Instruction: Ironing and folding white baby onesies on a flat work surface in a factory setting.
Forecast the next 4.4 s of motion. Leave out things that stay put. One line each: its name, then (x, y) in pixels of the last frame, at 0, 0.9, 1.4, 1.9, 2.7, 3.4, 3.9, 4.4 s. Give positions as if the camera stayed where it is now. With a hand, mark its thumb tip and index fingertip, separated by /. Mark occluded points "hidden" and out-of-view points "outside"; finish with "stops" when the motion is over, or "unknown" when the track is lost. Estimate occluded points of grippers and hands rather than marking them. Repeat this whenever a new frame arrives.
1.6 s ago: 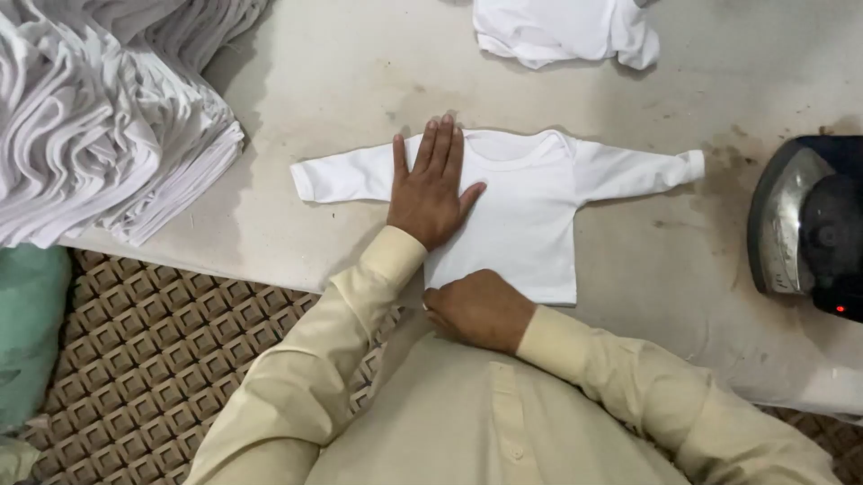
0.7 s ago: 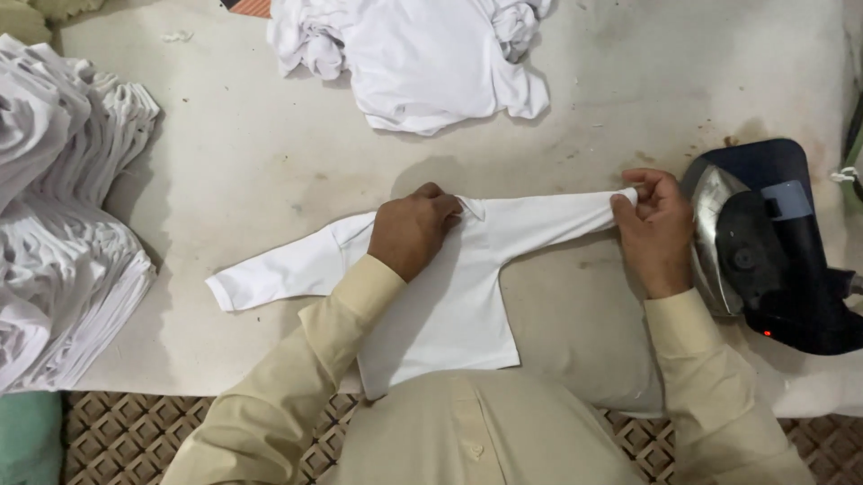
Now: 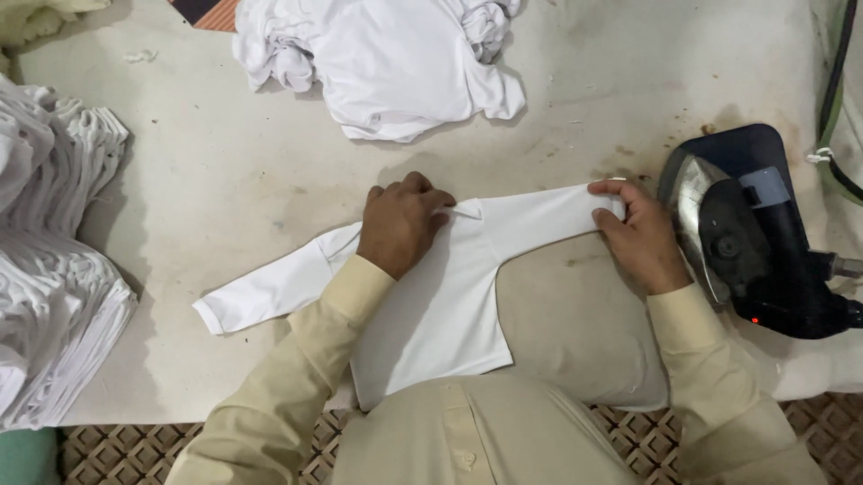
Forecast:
white long-sleeved baby shirt: (431, 290) (407, 281) (409, 286) (411, 280) (390, 320) stops
black and silver steam iron: (744, 247) (744, 247) (727, 239) (501, 251) (385, 263) (295, 289) (275, 323) (277, 360)
left hand: (441, 218)/(447, 205) (500, 254)/(476, 200) (498, 254)/(472, 198) (511, 372)/(497, 347) (225, 312)/(219, 312) (204, 314)/(194, 297) (138, 359)/(138, 353) (144, 359)/(136, 357)
right hand: (605, 214)/(595, 188) (518, 240)/(551, 192) (738, 190)/(769, 191) (472, 238)/(484, 216) (360, 262)/(354, 230) (268, 321)/(260, 286) (257, 333)/(246, 294) (222, 372)/(239, 335)

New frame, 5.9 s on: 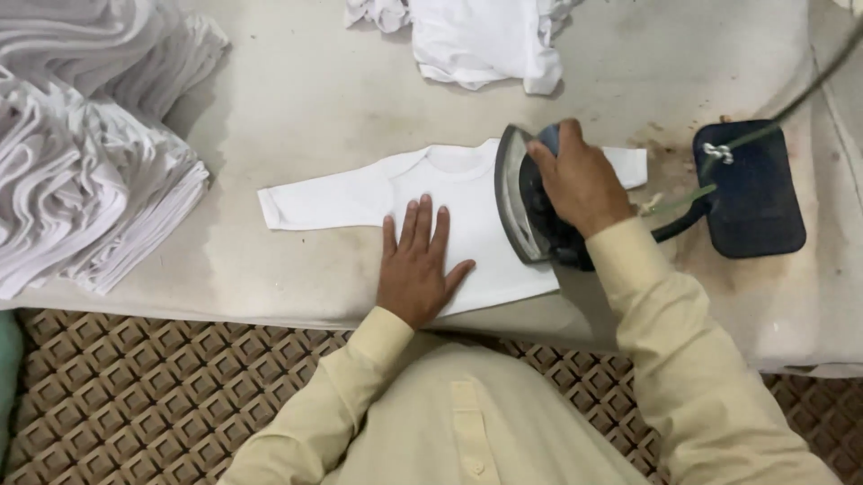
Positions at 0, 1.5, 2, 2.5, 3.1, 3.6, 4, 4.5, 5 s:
white long-sleeved baby shirt: (465, 222) outside outside outside hidden hidden hidden hidden hidden
black and silver steam iron: (546, 199) hidden hidden (746, 195) stops
white long-sleeved baby shirt: (483, 40) (483, 40) (483, 40) (483, 40) (482, 11) (540, 192) (587, 260) (438, 203) (426, 197)
left hand: (476, 258)/(445, 209) outside outside (327, 249)/(336, 243) (402, 259)/(410, 246) (444, 229)/(427, 200) (421, 244)/(427, 225) (417, 275)/(410, 261) (405, 274)/(405, 282)
right hand: (531, 144)/(560, 130) outside outside unknown

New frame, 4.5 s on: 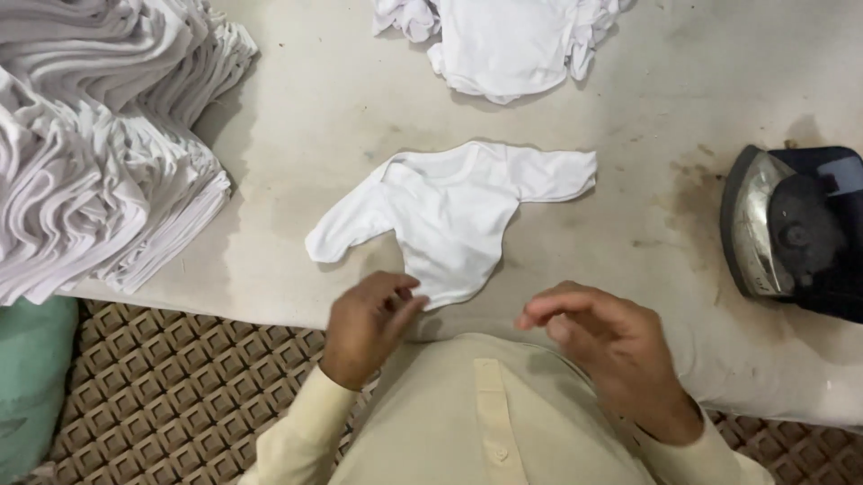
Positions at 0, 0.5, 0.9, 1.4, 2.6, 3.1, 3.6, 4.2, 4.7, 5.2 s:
white long-sleeved baby shirt: (452, 216) (440, 207) (438, 250) (435, 266) (441, 292) (435, 302) (476, 156) (484, 84) (484, 226) (484, 224)
left hand: (421, 293)/(415, 277) (410, 290)/(411, 296) (400, 340)/(401, 345) (390, 336)/(385, 340) (395, 368)/(397, 364) (348, 343)/(355, 342) (302, 237)/(314, 234) (363, 188)/(378, 164) (399, 216)/(396, 212) (323, 204)/(312, 204)
right hand: (574, 320)/(540, 311) outside (448, 323)/(431, 319) (461, 334)/(453, 326) (481, 366)/(477, 355) (513, 380)/(513, 360) (632, 272)/(627, 262) (617, 197)/(597, 180) (580, 209)/(577, 198) (636, 179)/(641, 161)

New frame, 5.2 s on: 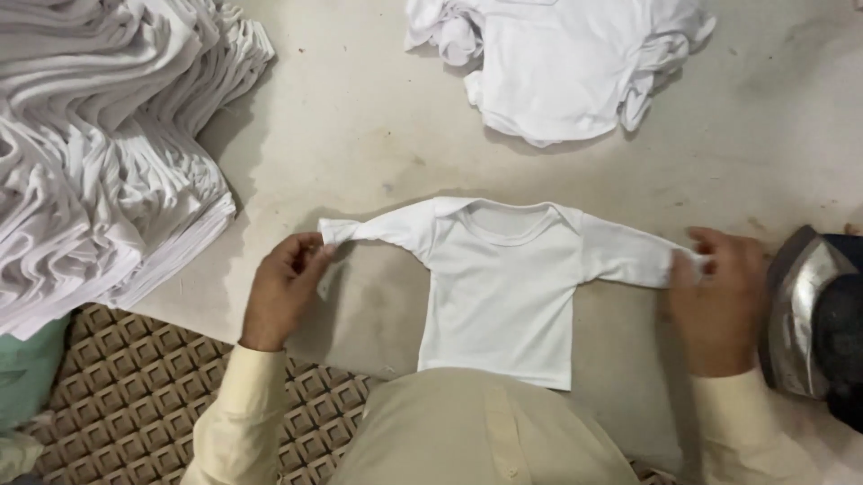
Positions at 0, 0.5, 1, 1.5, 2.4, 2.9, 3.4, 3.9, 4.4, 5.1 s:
black and silver steam iron: (820, 317) (820, 317) (820, 317) (820, 317) (820, 317) (820, 317) (820, 317) (820, 317) (820, 317) (623, 262)
left hand: (333, 248)/(321, 241) (348, 250)/(330, 239) (316, 243)/(302, 230) (331, 263)/(281, 217) (502, 306)/(511, 295) (538, 216)/(536, 214) (529, 210)/(527, 208) (592, 278)/(576, 215) (591, 277)/(566, 222) (557, 334)/(552, 306)
right hand: (670, 257)/(678, 239) (456, 220)/(448, 197) (480, 215)/(487, 215) (461, 282)/(452, 266) (640, 318)/(667, 298) (705, 240)/(732, 231) (700, 253)/(716, 224) (666, 263)/(685, 232) (677, 273)/(713, 228) (623, 261)/(626, 226)

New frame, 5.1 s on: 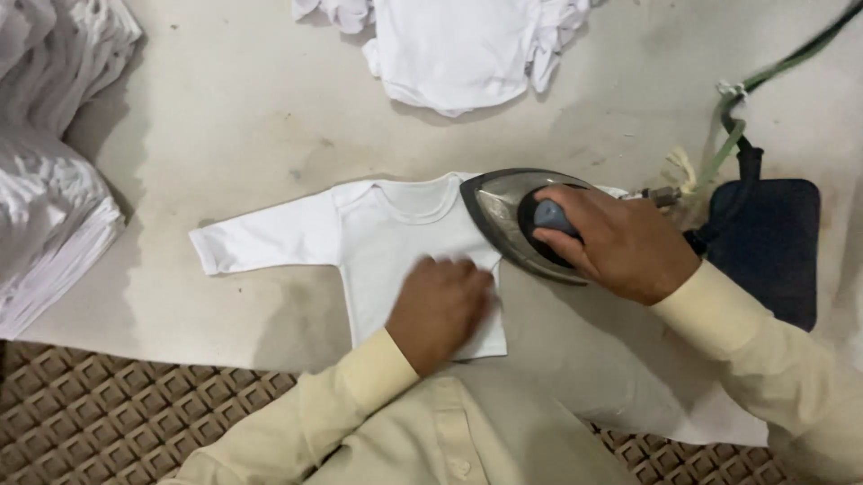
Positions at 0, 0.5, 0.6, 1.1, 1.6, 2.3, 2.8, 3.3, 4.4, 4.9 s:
black and silver steam iron: (546, 226) (474, 194) (465, 196) (392, 211) (256, 237) (393, 293) (405, 345) (509, 235) (755, 269) (755, 269)
white long-sleeved baby shirt: (421, 263) (421, 263) (421, 263) (414, 269) (400, 285) (400, 285) (400, 285) (400, 285) (423, 262) (164, 299)
left hand: (490, 305)/(484, 278) (350, 291)/(339, 278) (223, 270)/(190, 255) (202, 262)/(186, 225) (151, 276)/(129, 259) (133, 275)/(114, 272) (138, 275)/(119, 276) (148, 269)/(130, 271) (221, 219)/(187, 229) outside
right hand: (537, 227)/(539, 190) (444, 160)/(462, 124) (441, 176)/(450, 134) (362, 241)/(349, 203) (189, 270)/(178, 227) (344, 295)/(361, 247) (354, 385)/(342, 342) (487, 191)/(523, 172) (637, 210)/(652, 162) (455, 156)/(449, 148)

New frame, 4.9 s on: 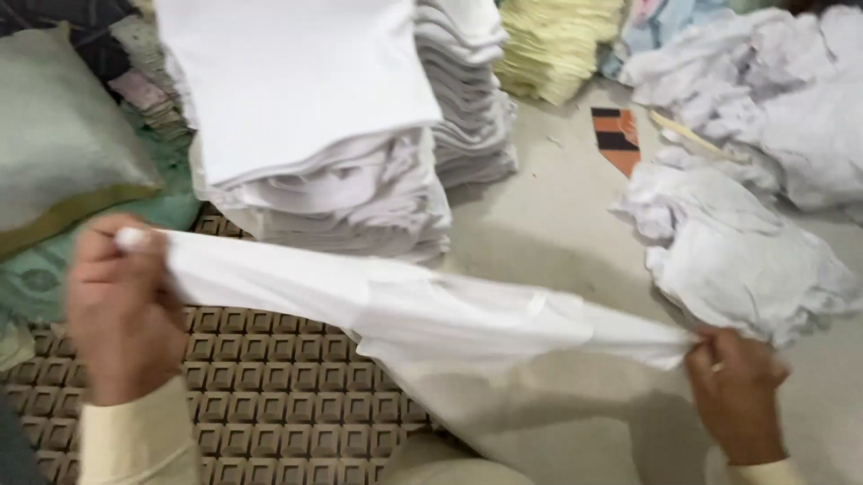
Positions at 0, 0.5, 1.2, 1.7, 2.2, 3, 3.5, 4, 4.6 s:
white long-sleeved baby shirt: (465, 317) (348, 65) (348, 65) hidden hidden hidden hidden hidden hidden
white long-sleeved baby shirt: (748, 256) (748, 256) (748, 256) (739, 264) (694, 408) outside outside (750, 382) (630, 434)
left hand: (165, 231)/(142, 231) (92, 8)/outside (441, 349)/(442, 331) (555, 453)/(566, 443) (616, 449)/(584, 369) (506, 413)/(507, 405) (539, 416)/(562, 433) (611, 362)/(636, 350) (567, 332)/(554, 300)
right hand: (706, 349)/(701, 340) outside (585, 433)/(594, 395) (738, 325)/(741, 318) (680, 432)/(667, 417) outside outside outside/(811, 478) (742, 403)/(769, 375)

